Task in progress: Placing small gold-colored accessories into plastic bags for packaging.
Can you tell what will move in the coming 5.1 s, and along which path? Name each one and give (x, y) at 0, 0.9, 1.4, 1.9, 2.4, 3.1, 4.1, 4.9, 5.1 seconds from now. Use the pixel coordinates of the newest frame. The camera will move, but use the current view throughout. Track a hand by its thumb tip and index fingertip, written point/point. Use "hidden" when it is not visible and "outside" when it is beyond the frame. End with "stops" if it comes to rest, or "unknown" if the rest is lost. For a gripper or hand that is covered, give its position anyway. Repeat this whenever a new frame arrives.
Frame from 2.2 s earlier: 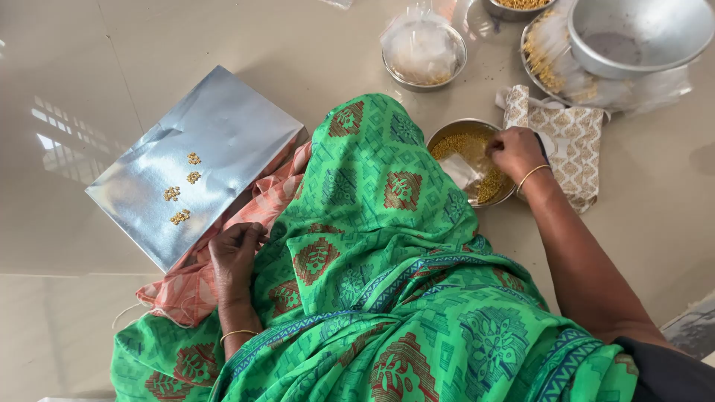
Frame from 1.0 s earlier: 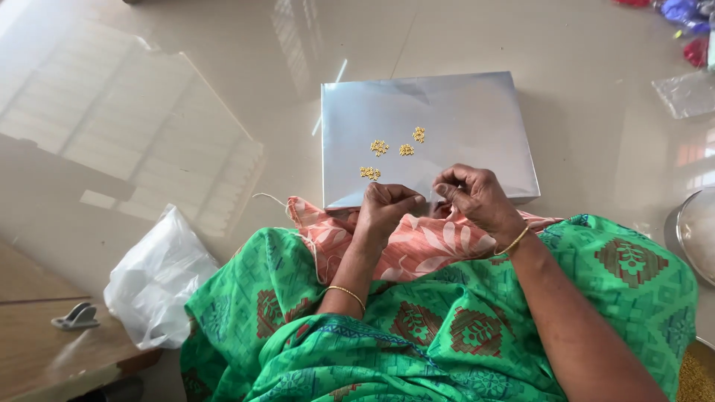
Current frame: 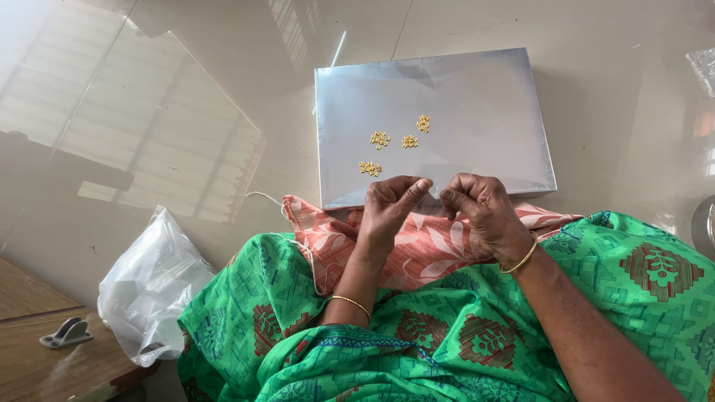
small clear plastic bag: (432, 199) (428, 196) (432, 198) (432, 204) (425, 203) (442, 192) (433, 181) (430, 185) (425, 181)
left hand: (426, 182)/(432, 187) (423, 182)/(417, 199) (411, 180)/(422, 184) (424, 194)/(424, 197) (429, 184)/(403, 204) (448, 204)/(437, 204) (409, 186)/(426, 171) (416, 194)/(431, 179) (399, 196)/(420, 172)
right hand: (443, 193)/(446, 206) (433, 205)/(431, 208) (441, 190)/(451, 208) (446, 181)/(444, 203) (450, 180)/(447, 167) (449, 186)/(444, 192) (470, 165)/(472, 161) (442, 189)/(439, 196) (443, 183)/(443, 190)

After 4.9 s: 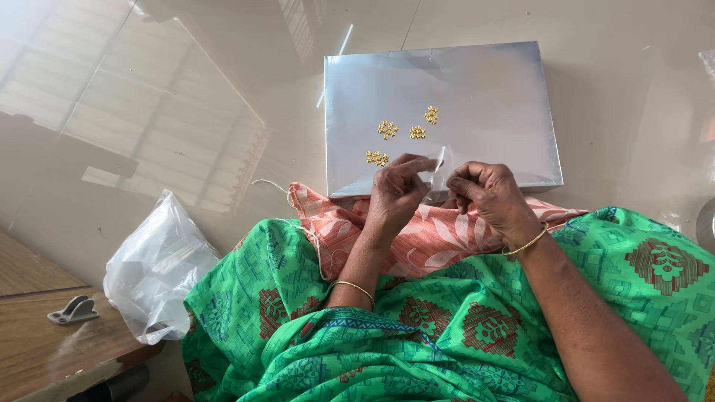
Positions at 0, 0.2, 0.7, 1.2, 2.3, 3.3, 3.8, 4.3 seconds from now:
small clear plastic bag: (439, 176) (434, 173) (407, 179) (406, 185) (415, 185) (418, 191) stops
small cluster of gold beads: (431, 115) (431, 115) (434, 127) hidden hidden hidden hidden (437, 183)
left hand: (424, 185)/(440, 170) (408, 187)/(430, 163) (399, 180)/(409, 168) (396, 183)/(405, 171) (403, 176)/(408, 169) (404, 181)/(412, 173) (406, 184)/(413, 174) (415, 189)/(414, 174)
right hand: (451, 181)/(447, 188) (452, 176)/(451, 183) (451, 129)/(440, 112) (442, 154)/(429, 140) (445, 184)/(435, 179) (443, 186)/(434, 181) (445, 183)/(439, 181) (436, 177)/(435, 174)

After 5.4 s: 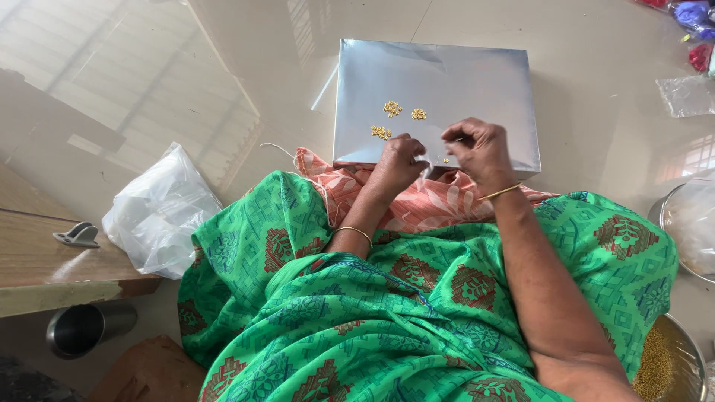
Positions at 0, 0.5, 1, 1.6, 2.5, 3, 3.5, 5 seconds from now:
small clear plastic bag: (427, 168) (423, 162) (428, 165) (407, 164) (417, 166) (416, 163) (427, 165) (430, 162)
small cluster of gold beads: hidden (424, 165) (430, 172) (408, 172) (418, 176) (420, 173) (428, 176) (430, 173)
left hand: (428, 168)/(426, 154) (413, 148)/(419, 147) (425, 166)/(425, 155) (397, 157)/(408, 152) (408, 151)/(411, 153) (412, 145)/(413, 151) (422, 144)/(423, 153) (419, 148)/(424, 146)
right hand: (445, 145)/(442, 138) (449, 164)/(444, 162) (435, 152)/(426, 147) (483, 165)/(473, 154) unknown

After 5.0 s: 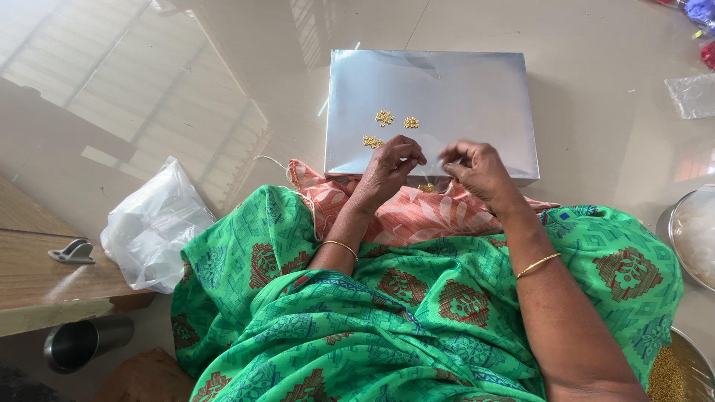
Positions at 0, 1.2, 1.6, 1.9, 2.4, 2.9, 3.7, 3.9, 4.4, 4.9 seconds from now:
small clear plastic bag: (428, 175) (438, 181) (452, 182) (439, 181) (447, 181) (435, 179) (430, 183) stops
small cluster of gold beads: (428, 186) (440, 193) (465, 195) (443, 191) (452, 190) (440, 184) (420, 192) (421, 191) (422, 190) (417, 198)
left hand: (417, 161)/(421, 159) (421, 180)/(433, 175) (427, 175)/(431, 176) (424, 166)/(426, 175) (418, 184)/(427, 183) (408, 173)/(419, 172) (420, 168)/(434, 139) (421, 167)/(432, 139) (416, 161)/(419, 139) (422, 167)/(422, 146)
right hand: (445, 169)/(438, 163) (457, 169)/(454, 166) (452, 164)/(448, 164) (443, 167)/(443, 167) (444, 168)/(445, 167) (448, 167)/(448, 161) (443, 171)/(436, 161) (439, 173)/(432, 164) (441, 166)/(441, 163) (438, 168)/(434, 165)

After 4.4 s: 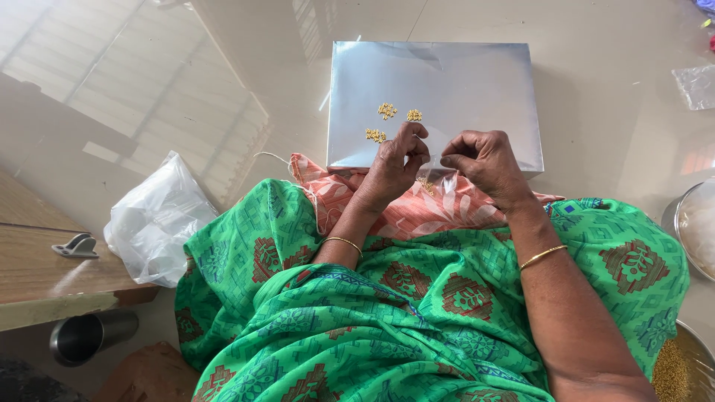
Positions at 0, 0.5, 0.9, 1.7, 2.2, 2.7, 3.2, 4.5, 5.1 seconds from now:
small clear plastic bag: (432, 176) (431, 181) (434, 172) (431, 162) (427, 164) (423, 156) (416, 157) (424, 159) (437, 162)
small cluster of gold beads: (426, 185) (421, 194) (425, 183) (435, 161) (429, 172) (424, 167) (413, 171) (415, 171) (423, 176)
left hand: (420, 156)/(423, 133) (425, 162)/(426, 140) (434, 164)/(418, 159) (421, 152)/(420, 148) (413, 146)/(413, 145) (431, 151)/(420, 140) (412, 137)/(411, 146) (427, 148)/(426, 152) (428, 161)/(427, 152)
right hand: (445, 161)/(445, 158) (442, 163)/(438, 160) (437, 157)/(440, 145) (462, 147)/(445, 123) (442, 152)/(440, 147) (438, 151)/(438, 151) (435, 157)/(436, 156) (439, 149)/(439, 124) (453, 150)/(445, 139)

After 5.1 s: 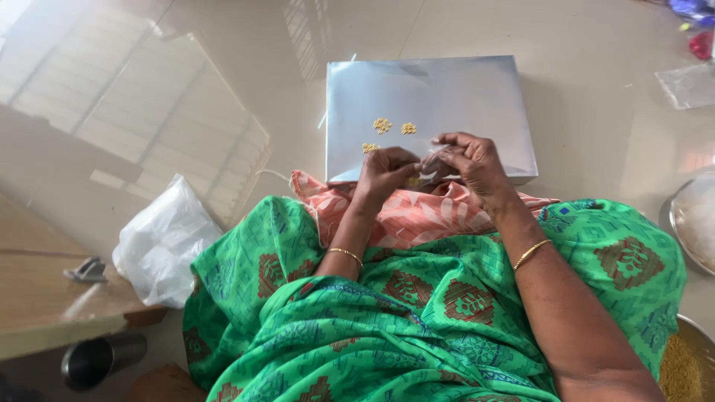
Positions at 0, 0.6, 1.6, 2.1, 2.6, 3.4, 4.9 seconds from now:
small clear plastic bag: (427, 166) (421, 201) (695, 209) outside (666, 200) hidden hidden
small cluster of gold beads: (414, 181) (417, 206) (681, 208) (703, 211) hidden hidden hidden
left hand: (418, 166)/(417, 158) (423, 196)/(426, 190) (364, 171)/(365, 171) (356, 172)/(357, 173) (355, 172)/(354, 172) (381, 159)/(378, 162) (386, 159)/(386, 161)
right hand: (441, 153)/(433, 144) (432, 191)/(435, 181) outside outside (687, 213)/(686, 203) (636, 297)/(643, 288) (650, 304)/(654, 300)

